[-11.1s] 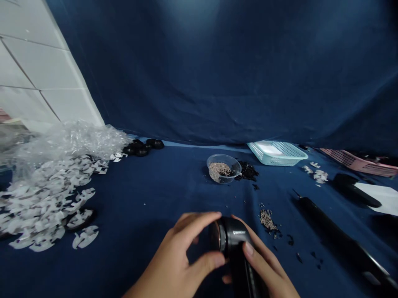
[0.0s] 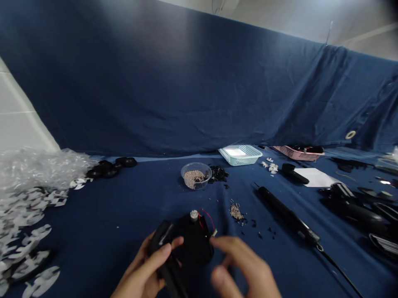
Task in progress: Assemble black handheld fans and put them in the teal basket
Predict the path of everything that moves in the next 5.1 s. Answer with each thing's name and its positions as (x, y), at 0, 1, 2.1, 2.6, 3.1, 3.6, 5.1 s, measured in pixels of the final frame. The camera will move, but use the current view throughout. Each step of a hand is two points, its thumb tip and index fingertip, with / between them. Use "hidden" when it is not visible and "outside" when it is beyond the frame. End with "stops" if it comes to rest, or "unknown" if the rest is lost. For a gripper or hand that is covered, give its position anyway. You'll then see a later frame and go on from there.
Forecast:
black shell with battery bay: (167, 258) (179, 239) (174, 232) (155, 245) (155, 249) (232, 285) (229, 266)
black device body with motor: (196, 240) (196, 240) (196, 240) (196, 240) (196, 240) (196, 240) (210, 264)
small green wired circuit board: (215, 233) (213, 213) (200, 219) (210, 198) (211, 202) (241, 235) (243, 256)
left hand: (168, 240)/(167, 228) (178, 211)/(188, 217) (167, 213)/(178, 211) (160, 215)/(160, 215) (158, 217)/(163, 218) (235, 265)/(233, 252) (215, 260)/(216, 237)
right hand: (216, 245)/(212, 229) (215, 206)/(212, 210) (200, 210)/(199, 217) (209, 192)/(206, 195) (211, 196)/(207, 201) (242, 226)/(236, 229) (243, 252)/(239, 255)

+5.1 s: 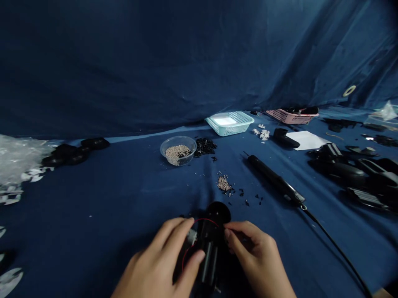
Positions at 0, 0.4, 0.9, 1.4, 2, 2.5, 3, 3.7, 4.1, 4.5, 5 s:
black shell with battery bay: (211, 244) (210, 243) (197, 244) (163, 235) (152, 240) (150, 232) (144, 229) (142, 229) (137, 229) (138, 231) (136, 233)
black device body with motor: (185, 255) (185, 242) (165, 254) (134, 280) (131, 284) stops
small green wired circuit board: (226, 233) (223, 228) (191, 225) (156, 221) (147, 226) (149, 223) (147, 220) (146, 221) hidden hidden hidden
left hand: (193, 247)/(196, 221) (198, 234)/(201, 211) (180, 236)/(181, 218) (146, 257)/(139, 238) (140, 224)/(152, 217) (138, 225)/(147, 216) (137, 224)/(145, 214) (140, 228)/(148, 215) (138, 229)/(144, 215) (137, 231)/(145, 215) (136, 229)/(143, 218)
right hand: (226, 230)/(223, 231) (223, 232)/(223, 237) (207, 229)/(206, 208) (160, 217)/(159, 204) (144, 219)/(150, 210) (157, 226)/(153, 226) (159, 220)/(152, 219) (152, 220)/(148, 218) (146, 223)/(138, 222) (152, 222)/(139, 225) (147, 223)/(136, 229)

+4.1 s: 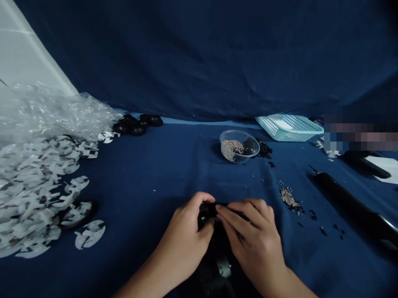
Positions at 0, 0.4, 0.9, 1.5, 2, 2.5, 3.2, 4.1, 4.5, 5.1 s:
black shell with battery bay: (215, 217) (214, 218) (215, 220) (218, 219) (224, 217) (218, 217) (218, 214) (216, 217) (210, 219) (209, 222)
small green wired circuit board: hidden hidden hidden hidden (220, 213) (223, 217) (229, 224) (215, 217) hidden hidden
left hand: (213, 216)/(219, 203) (212, 218)/(219, 203) (213, 216)/(220, 206) (214, 213)/(219, 208) (216, 211)/(217, 206) (215, 210)/(217, 204) (209, 215)/(213, 202) (207, 202)/(215, 201) (201, 203)/(213, 199) (204, 202)/(216, 199)
right hand: (227, 213)/(218, 210) (227, 214)/(216, 213) (231, 215)/(217, 217) (230, 216)/(218, 215) (228, 218)/(223, 207) (229, 214)/(220, 208) (230, 232)/(217, 224) (225, 220)/(215, 219) (225, 213)/(213, 208) (223, 213)/(211, 205)

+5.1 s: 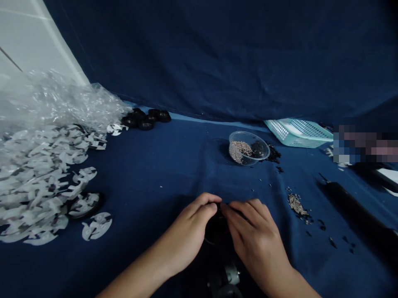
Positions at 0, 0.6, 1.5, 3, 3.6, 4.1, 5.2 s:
black shell with battery bay: (218, 223) (229, 214) (227, 211) (234, 212) (236, 213) (236, 217) (232, 216)
left hand: (214, 202)/(226, 200) (218, 199)/(225, 200) (220, 205)/(224, 200) (214, 211)/(230, 209) (217, 212)/(232, 214) (214, 214)/(231, 215) (222, 208)/(227, 201)
right hand: (232, 215)/(220, 206) (231, 208)/(229, 199) (235, 210)/(229, 197) (238, 212)/(231, 201) (238, 210)/(231, 202) (236, 212)/(229, 199) (232, 219)/(222, 196)

